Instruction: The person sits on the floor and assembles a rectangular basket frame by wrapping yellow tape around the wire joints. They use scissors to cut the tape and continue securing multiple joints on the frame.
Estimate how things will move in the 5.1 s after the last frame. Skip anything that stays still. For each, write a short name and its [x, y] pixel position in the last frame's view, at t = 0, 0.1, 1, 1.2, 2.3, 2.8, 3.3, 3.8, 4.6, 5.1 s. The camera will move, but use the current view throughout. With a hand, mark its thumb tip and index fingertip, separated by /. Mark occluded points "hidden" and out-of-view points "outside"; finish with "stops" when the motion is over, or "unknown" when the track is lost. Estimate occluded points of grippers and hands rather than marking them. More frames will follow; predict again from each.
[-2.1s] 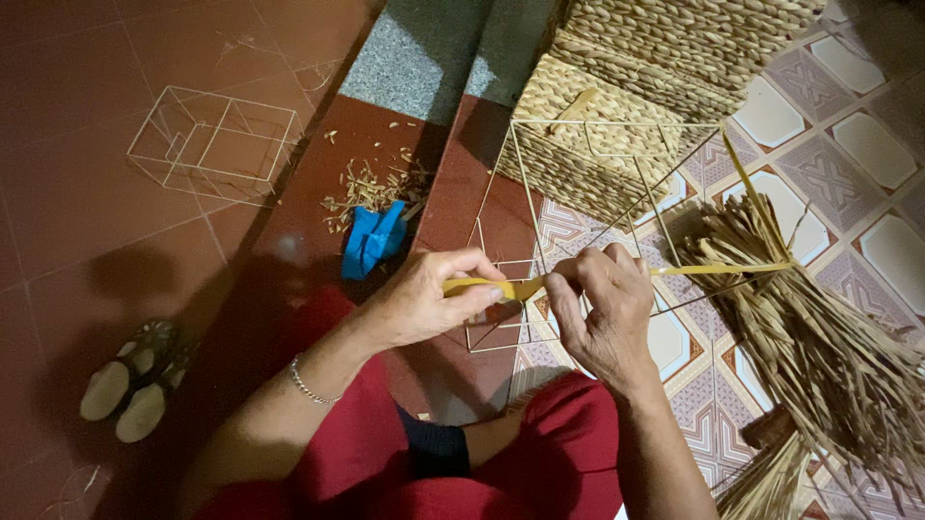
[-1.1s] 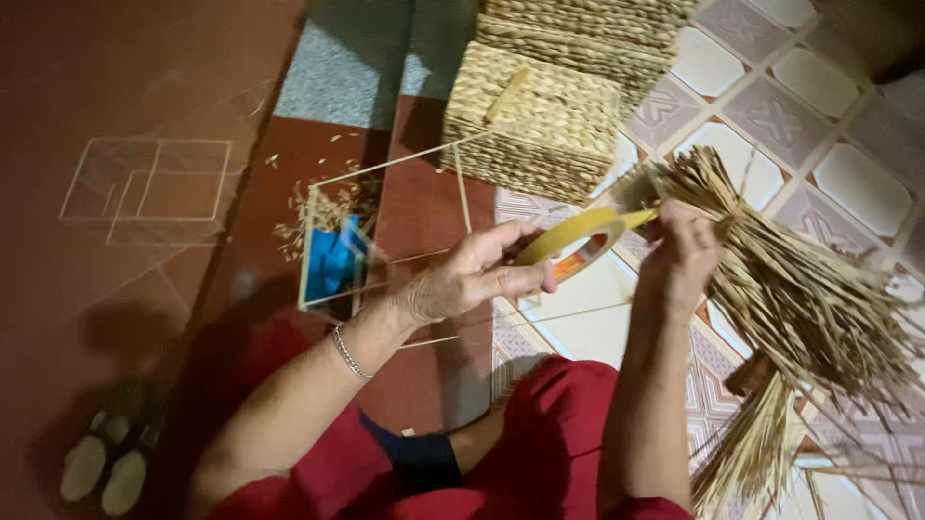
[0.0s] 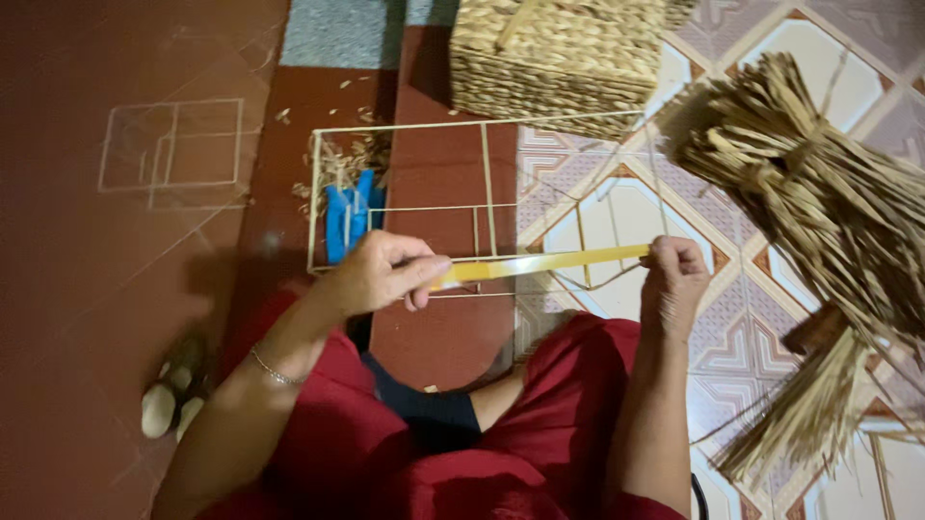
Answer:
large rectangular wire basket frame: [488, 209] [490, 207] [522, 203] [499, 208] [533, 196] [527, 206] [522, 198] [522, 197] [567, 172] [567, 166]
roll of yellow tape: [451, 274] [421, 273] [286, 291] [275, 274] [343, 282] [293, 282] [296, 280] [298, 283] hidden hidden
left hand: [442, 263]/[439, 285] [405, 258]/[405, 276] [298, 285]/[288, 288] [308, 273]/[270, 274] [377, 284]/[367, 281] [377, 274]/[378, 269] [382, 271]/[373, 277] [388, 277]/[370, 280] [441, 253]/[435, 243] [439, 271]/[430, 257]
right hand: [664, 240]/[662, 244] [667, 238]/[666, 244] [681, 233]/[682, 250] [685, 230]/[685, 255] [724, 210]/[728, 216] [618, 254]/[608, 260] [586, 237]/[571, 247] [644, 223]/[621, 220] [710, 202]/[705, 192] [694, 203]/[678, 200]

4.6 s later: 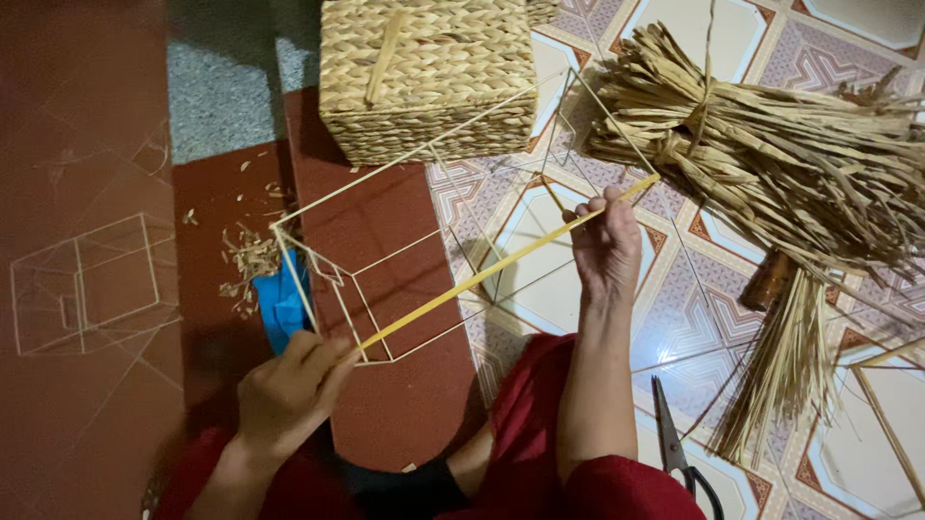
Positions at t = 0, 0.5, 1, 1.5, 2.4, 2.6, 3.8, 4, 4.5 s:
large rectangular wire basket frame: [462, 224] [463, 215] [474, 210] [476, 205] [471, 198] [470, 198] [479, 197] stops
roll of yellow tape: hidden hidden [266, 366] [283, 362] [301, 350] [300, 351] [299, 349] [300, 352] [344, 365]
left hand: [354, 356]/[342, 349] [365, 365]/[349, 356] [371, 337]/[344, 351] [389, 342]/[357, 360] [394, 336]/[397, 318] [400, 331]/[387, 338] [402, 330]/[373, 338] [406, 335]/[372, 340] [390, 350]/[366, 306]
right hand: [619, 203]/[612, 193] [602, 211]/[588, 210] [555, 227]/[549, 227] [538, 234]/[539, 227] [512, 240]/[498, 238] [507, 243]/[487, 240] [430, 303]/[424, 303] [434, 303]/[431, 307] [413, 323]/[407, 323]

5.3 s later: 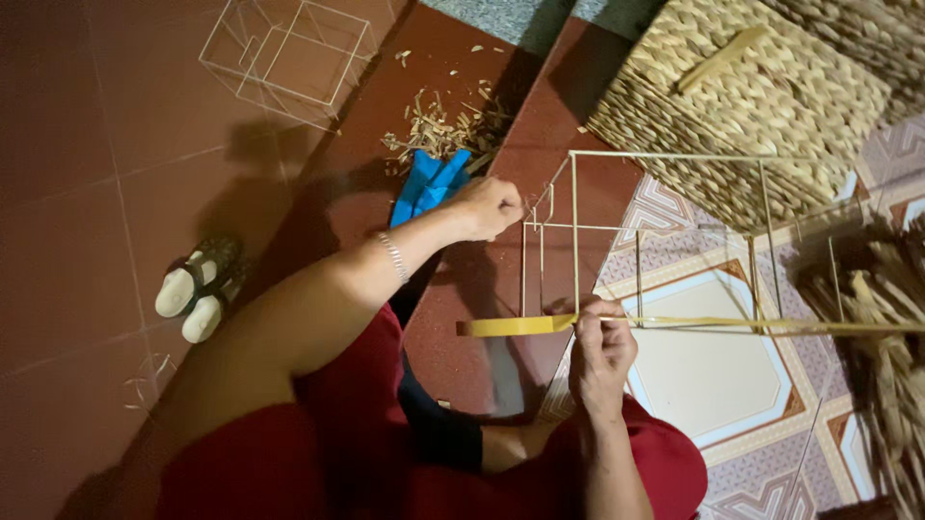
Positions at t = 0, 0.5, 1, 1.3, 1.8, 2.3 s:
large rectangular wire basket frame: [737, 246] [733, 242] [734, 244] [733, 245] [742, 243] [751, 260]
roll of yellow tape: [506, 326] [506, 326] [506, 326] [506, 326] [509, 314] [511, 303]
left hand: [518, 212]/[514, 214] [535, 206]/[541, 179] [484, 175]/[474, 182] [365, 131]/[368, 84] [537, 305]/[522, 310] [555, 319]/[551, 304]
right hand: [586, 314]/[579, 313] [592, 322]/[586, 323] [593, 326]/[588, 325] [591, 323]/[587, 321] [582, 320]/[575, 317] [569, 317]/[562, 319]

